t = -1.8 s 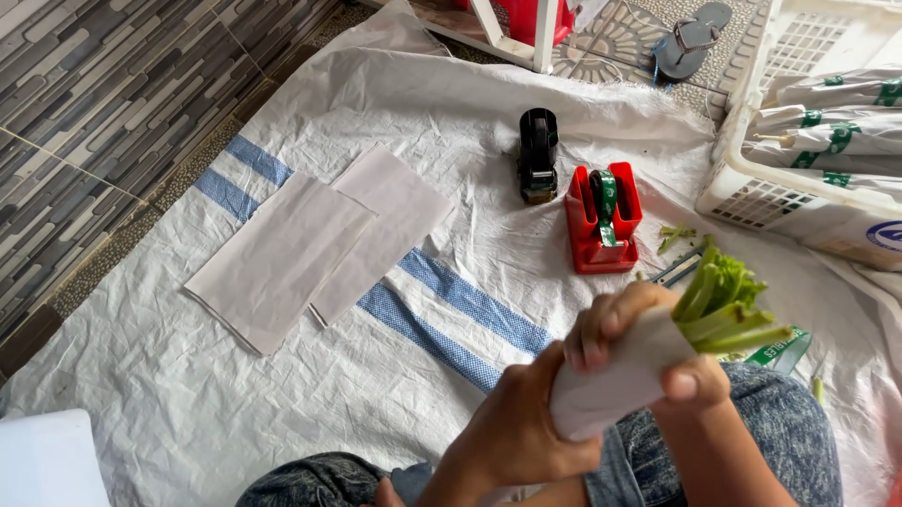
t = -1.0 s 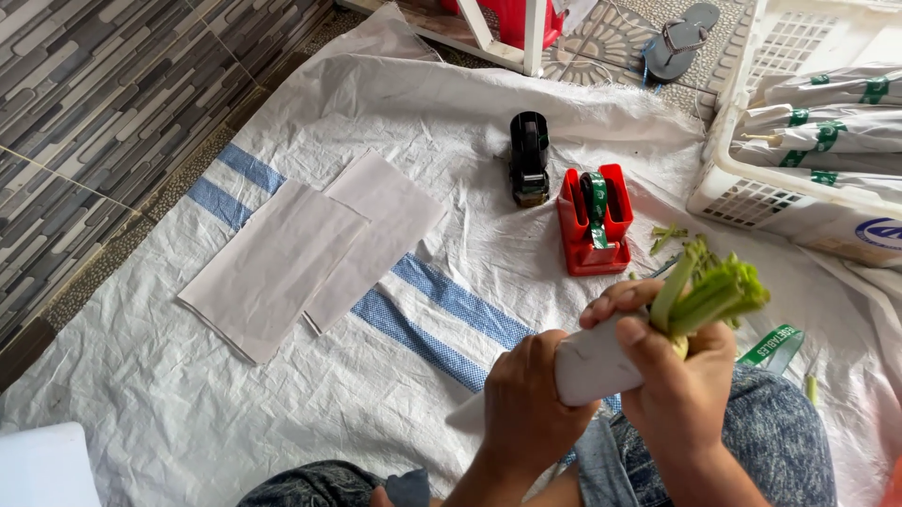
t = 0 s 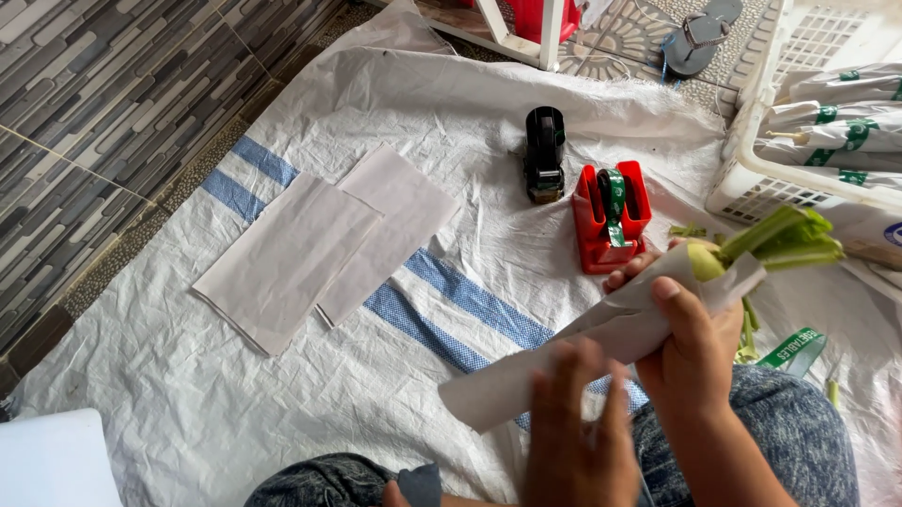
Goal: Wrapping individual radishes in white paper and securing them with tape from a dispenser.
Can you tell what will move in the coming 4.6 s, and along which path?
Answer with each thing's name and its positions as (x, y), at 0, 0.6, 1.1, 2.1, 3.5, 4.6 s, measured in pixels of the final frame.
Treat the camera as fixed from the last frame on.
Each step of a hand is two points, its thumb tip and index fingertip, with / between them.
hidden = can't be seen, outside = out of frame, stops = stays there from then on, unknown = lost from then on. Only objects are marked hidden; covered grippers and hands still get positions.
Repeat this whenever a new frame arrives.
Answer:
white radish with green stalks: (606, 335) (626, 360) (590, 361) (571, 366) (538, 377) (537, 378)
white wrapping paper sheet: (599, 338) (626, 360) (591, 361) (572, 365) (538, 375) (536, 376)
left hand: (624, 405)/(623, 375) (603, 429)/(601, 390) (600, 460)/(596, 434) (561, 503)/(561, 505) (539, 305)/(520, 267) (527, 270)/(518, 279)
right hand: (663, 288)/(677, 245) (694, 301)/(680, 242) (622, 313)/(575, 276) (569, 351)/(545, 309) (511, 392)/(522, 326) (509, 380)/(527, 312)

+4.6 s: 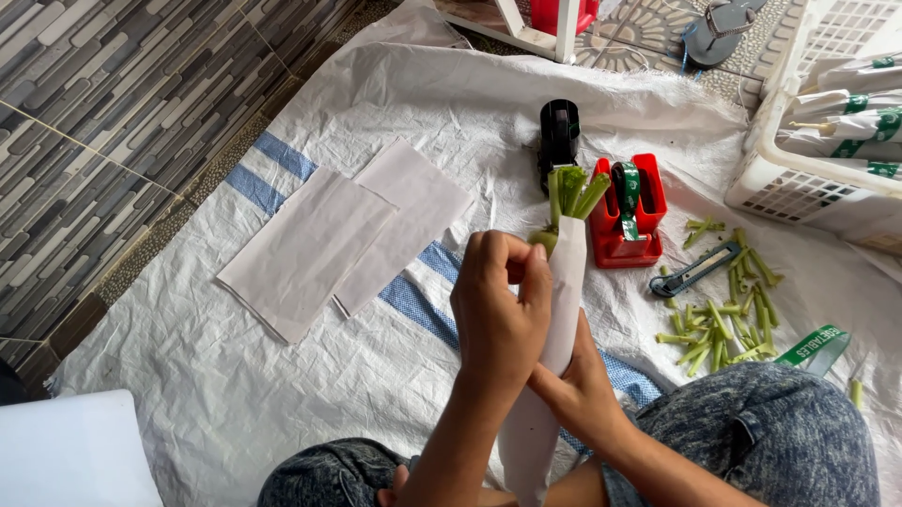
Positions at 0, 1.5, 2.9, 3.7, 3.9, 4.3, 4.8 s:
white radish with green stalks: (547, 359) (564, 355) (518, 345) (476, 312) (479, 318) (488, 317) (482, 305)
white wrapping paper sheet: (547, 359) (562, 362) (531, 363) (498, 345) (500, 337) (502, 337) (468, 310)
left hand: (539, 254)/(530, 263) (544, 301)/(510, 258) (526, 345)/(518, 315) (477, 326)/(471, 312) (449, 307)/(443, 280) (495, 332)/(489, 290) (489, 314)/(493, 274)
right hand: (520, 365)/(539, 299) (603, 308)/(548, 303) (569, 302)/(570, 295) (559, 308)/(555, 311) (558, 311)/(553, 311) (542, 333)/(547, 335) (546, 306)/(550, 316)

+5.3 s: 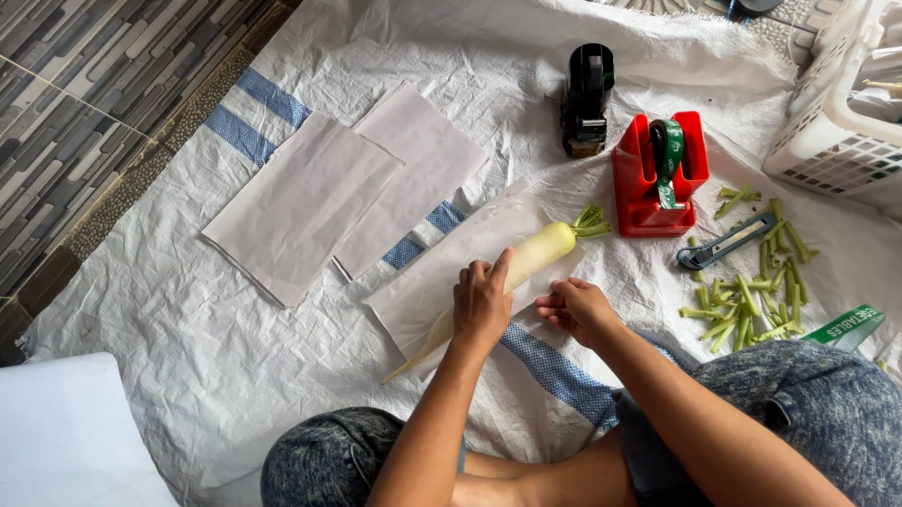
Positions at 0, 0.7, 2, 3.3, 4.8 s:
white radish with green stalks: (493, 284) (494, 293) (490, 291) (477, 290) (456, 241)
white wrapping paper sheet: (472, 279) (477, 278) (469, 284) (467, 290) (450, 247)
left hand: (510, 296)/(508, 249) (509, 308)/(507, 263) (520, 316)/(511, 301) (505, 281)/(505, 279) (476, 265)/(463, 229)
right hand: (556, 281)/(558, 283) (553, 281)/(548, 289) (555, 288)/(549, 260) (523, 278)/(515, 254) (508, 243)/(493, 220)

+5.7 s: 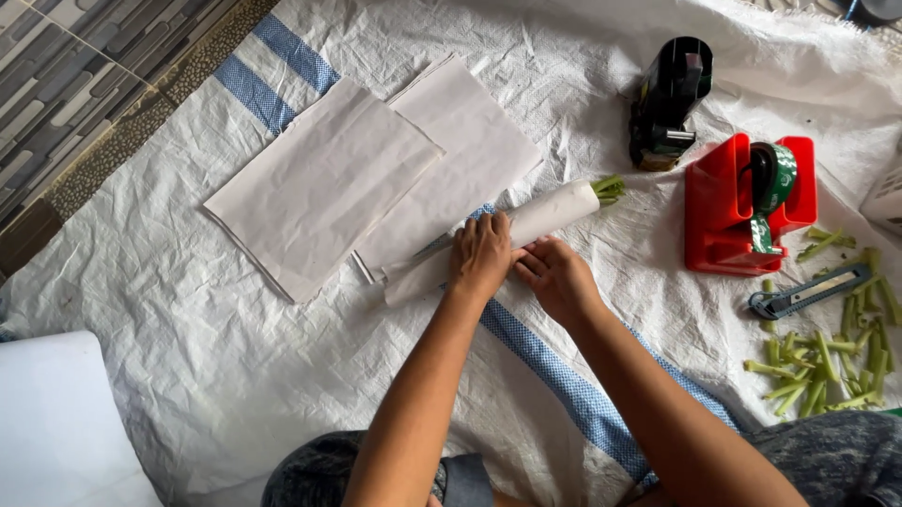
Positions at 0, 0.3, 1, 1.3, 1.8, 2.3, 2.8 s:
white radish with green stalks: (496, 237) (556, 255) (707, 370) (721, 375) (770, 366) (815, 399) (757, 447)
white wrapping paper sheet: (493, 239) (556, 255) (707, 370) (721, 375) (770, 366) (815, 399) (757, 447)
left hand: (521, 253)/(497, 224) (564, 284)/(532, 268) (738, 442)/(652, 325) (735, 424)/(689, 324) (632, 394)/(618, 392) (667, 446)/(640, 338) (678, 475)/(670, 420)
right hand: (537, 239)/(536, 233) (580, 216)/(562, 217) (753, 312)/(739, 269) (723, 362)/(733, 309) (893, 365)/outside outside outside/(898, 399)

